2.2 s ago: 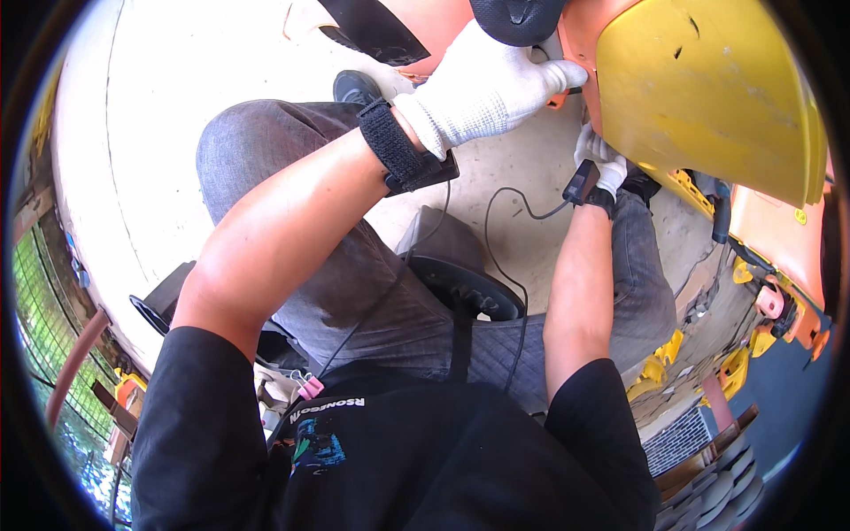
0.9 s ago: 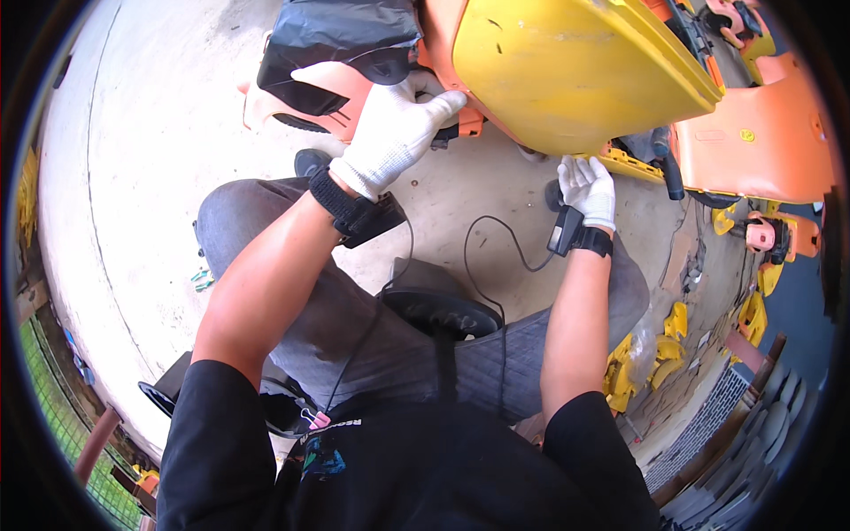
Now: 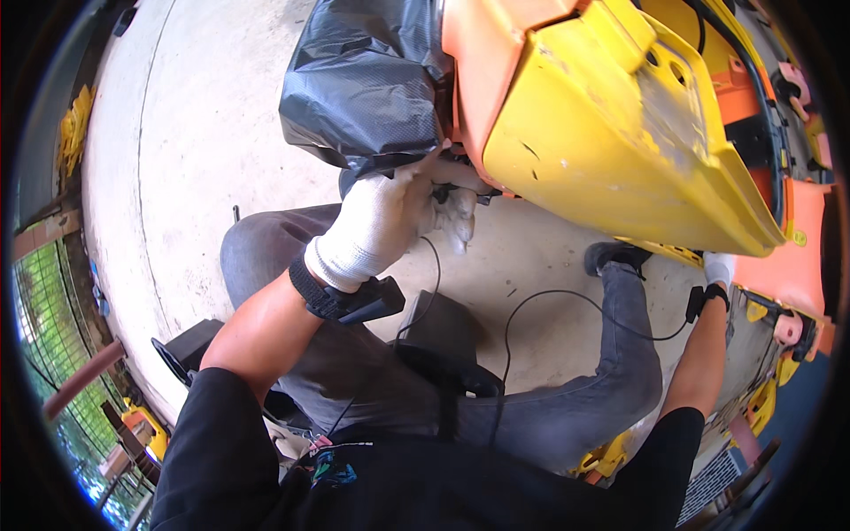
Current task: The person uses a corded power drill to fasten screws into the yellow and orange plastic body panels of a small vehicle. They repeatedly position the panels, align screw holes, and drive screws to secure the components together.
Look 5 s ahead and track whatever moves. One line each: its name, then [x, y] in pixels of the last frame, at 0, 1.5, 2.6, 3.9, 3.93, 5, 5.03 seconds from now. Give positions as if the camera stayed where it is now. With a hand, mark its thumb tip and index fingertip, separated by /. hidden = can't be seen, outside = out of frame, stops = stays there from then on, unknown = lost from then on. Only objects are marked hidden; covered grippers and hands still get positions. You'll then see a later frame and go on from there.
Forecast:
blue power drill: hidden [553, 341] [526, 316] [523, 314] [523, 315] [508, 319] [508, 319]
left hand: [427, 131]/[485, 186] [453, 130]/[506, 154] [462, 140]/[504, 155] [485, 171]/[509, 177] stops
right hand: [711, 251]/[719, 244] [503, 350]/[515, 335] [491, 332]/[503, 324] [494, 329]/[507, 318] [495, 329]/[508, 317] stops

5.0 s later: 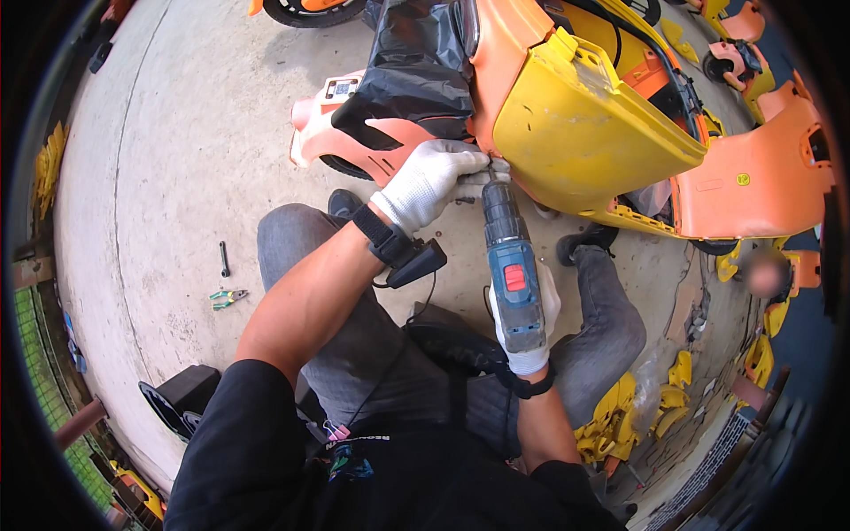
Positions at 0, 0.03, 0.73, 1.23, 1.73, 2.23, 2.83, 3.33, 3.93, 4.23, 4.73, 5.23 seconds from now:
blue power drill: [513, 272] [513, 272] [511, 272] [514, 273] [510, 273] [537, 263] [534, 255] [522, 269] [495, 275] [492, 274] stops
left hand: [484, 156]/[497, 161] [484, 156]/[497, 162] [486, 149]/[500, 157] [482, 151]/[496, 154] [480, 150]/[492, 155] [493, 150]/[504, 147] [524, 148]/[526, 154] [495, 151]/[501, 142] [485, 152]/[498, 147] [483, 154]/[493, 148] [472, 150]/[490, 154] [475, 148]/[489, 149]
right hand: [500, 280]/[515, 266] [500, 280]/[515, 266] [499, 279]/[512, 262] [495, 280]/[510, 263] [498, 279]/[514, 263] [490, 285]/[498, 269] [499, 265]/[518, 247] [502, 273]/[509, 266] [481, 279]/[498, 259] [475, 277]/[496, 255] [464, 279]/[482, 259] [466, 277]/[484, 260]

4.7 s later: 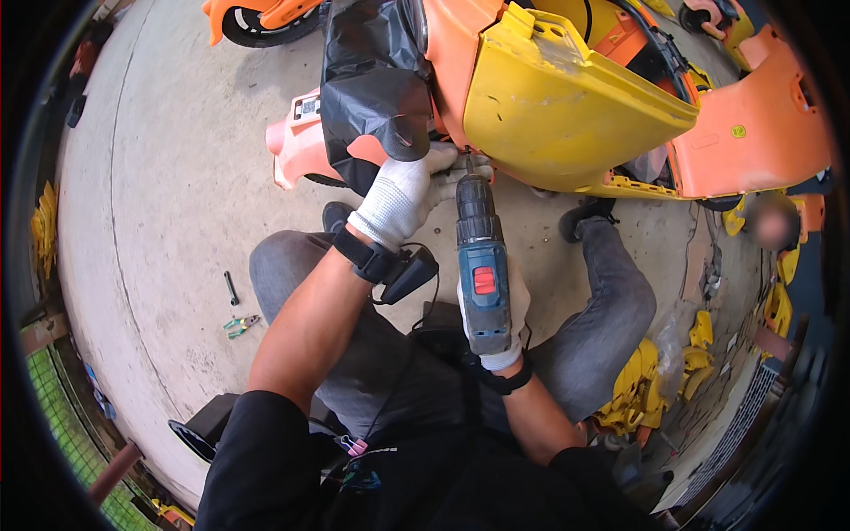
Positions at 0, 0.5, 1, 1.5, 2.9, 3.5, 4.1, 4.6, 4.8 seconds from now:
blue power drill: [482, 272] [485, 271] [483, 269] [483, 263] [555, 276] [567, 272] [569, 276] stops
left hand: [448, 148]/[469, 148] [452, 145]/[467, 143] [449, 144]/[463, 144] [449, 145]/[469, 149] [471, 192]/[483, 198] [487, 191]/[482, 206] [489, 189]/[488, 204] [493, 172]/[491, 201] [493, 175]/[486, 203]
right hand: [464, 278]/[479, 255] [465, 277]/[480, 257] [464, 272]/[480, 257] [465, 268]/[482, 251] [529, 306]/[527, 285] [540, 297]/[539, 281] [542, 303]/[542, 288] stops

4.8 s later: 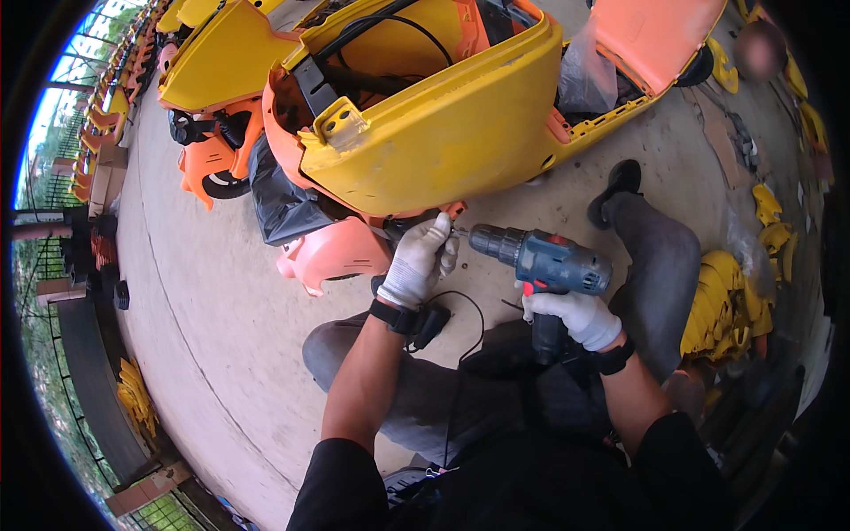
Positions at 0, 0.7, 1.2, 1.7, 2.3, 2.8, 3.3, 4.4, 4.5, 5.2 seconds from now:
blue power drill: [551, 262] [561, 262] [578, 228] [557, 231] [540, 237] [545, 235] [535, 228] [514, 223] [511, 223] [504, 223]
small dark screw: [453, 230] [470, 237] [508, 219] [500, 230] [502, 214] [504, 204] [498, 191] [484, 185] [481, 185] [474, 186]
left hand: [440, 212]/[450, 237] [462, 218]/[465, 239] [505, 208]/[501, 228] [499, 224]/[492, 235] [488, 199]/[495, 225] [466, 168]/[480, 172] [474, 172]/[487, 178] [471, 175]/[482, 178] [470, 175]/[481, 180] [521, 243]/[520, 249]
right hand: [535, 302]/[524, 282] [548, 298]/[542, 279] [567, 253]/[571, 265] [549, 254]/[563, 261] [536, 253]/[543, 266] [539, 248]/[541, 259] [528, 238]/[529, 253] [509, 229]/[506, 250] [506, 231]/[504, 252] [500, 234]/[500, 255]

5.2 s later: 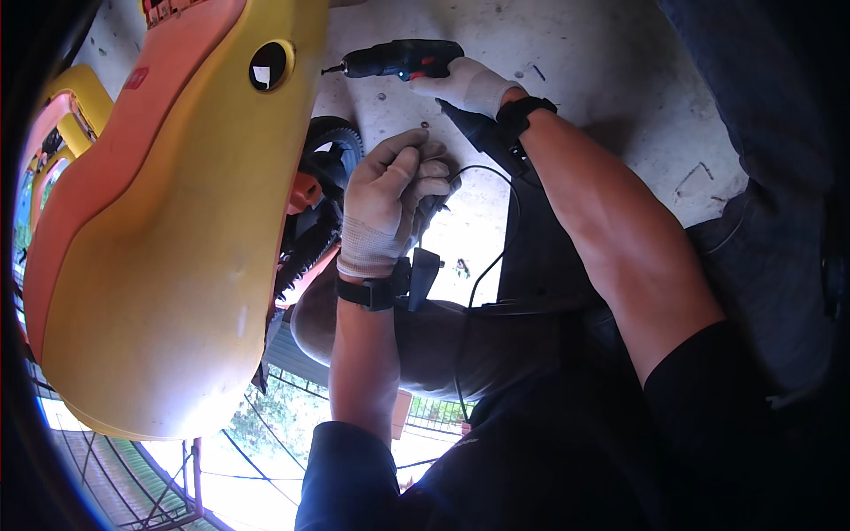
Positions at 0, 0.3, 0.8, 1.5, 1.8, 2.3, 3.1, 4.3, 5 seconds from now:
blue power drill: [409, 58] [407, 59] [405, 60] [401, 64] [396, 68] [389, 58] [396, 79] [440, 31] outside
left hand: [408, 152]/[425, 136] [411, 142]/[433, 132] [343, 136]/[360, 118] [312, 129]/[315, 103] [311, 132]/[314, 106] [310, 135]/[314, 105] [316, 138]/[317, 108] [327, 96]/[331, 74] [343, 69]/[347, 57]
right hand: [412, 87]/[446, 90] [411, 89]/[442, 97] [409, 88]/[442, 95] [400, 97]/[437, 101] [402, 102]/[426, 99] [394, 87]/[435, 87] [402, 102]/[441, 125] [432, 63]/[471, 64] [487, 36]/[532, 37]

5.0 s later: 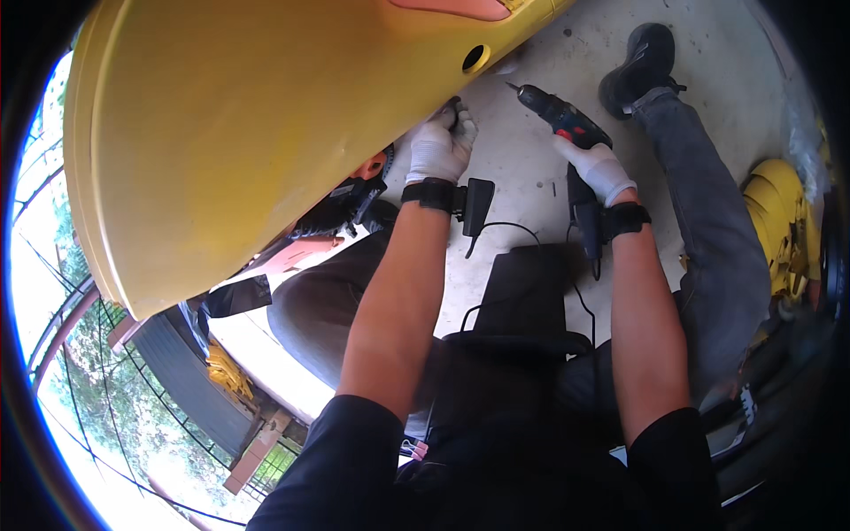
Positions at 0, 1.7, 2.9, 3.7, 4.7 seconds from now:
blue power drill: [568, 121] [462, 299] [534, 200] [499, 250] [428, 283]
left hand: [454, 103]/[461, 98] [333, 218]/[351, 203] [282, 214]/[296, 207] [262, 219]/[271, 216] [317, 242]/[335, 239]
right hand: [555, 141]/[572, 159] [465, 335]/[463, 315] [503, 246]/[514, 229] [483, 292]/[493, 278] [429, 317]/[414, 298]

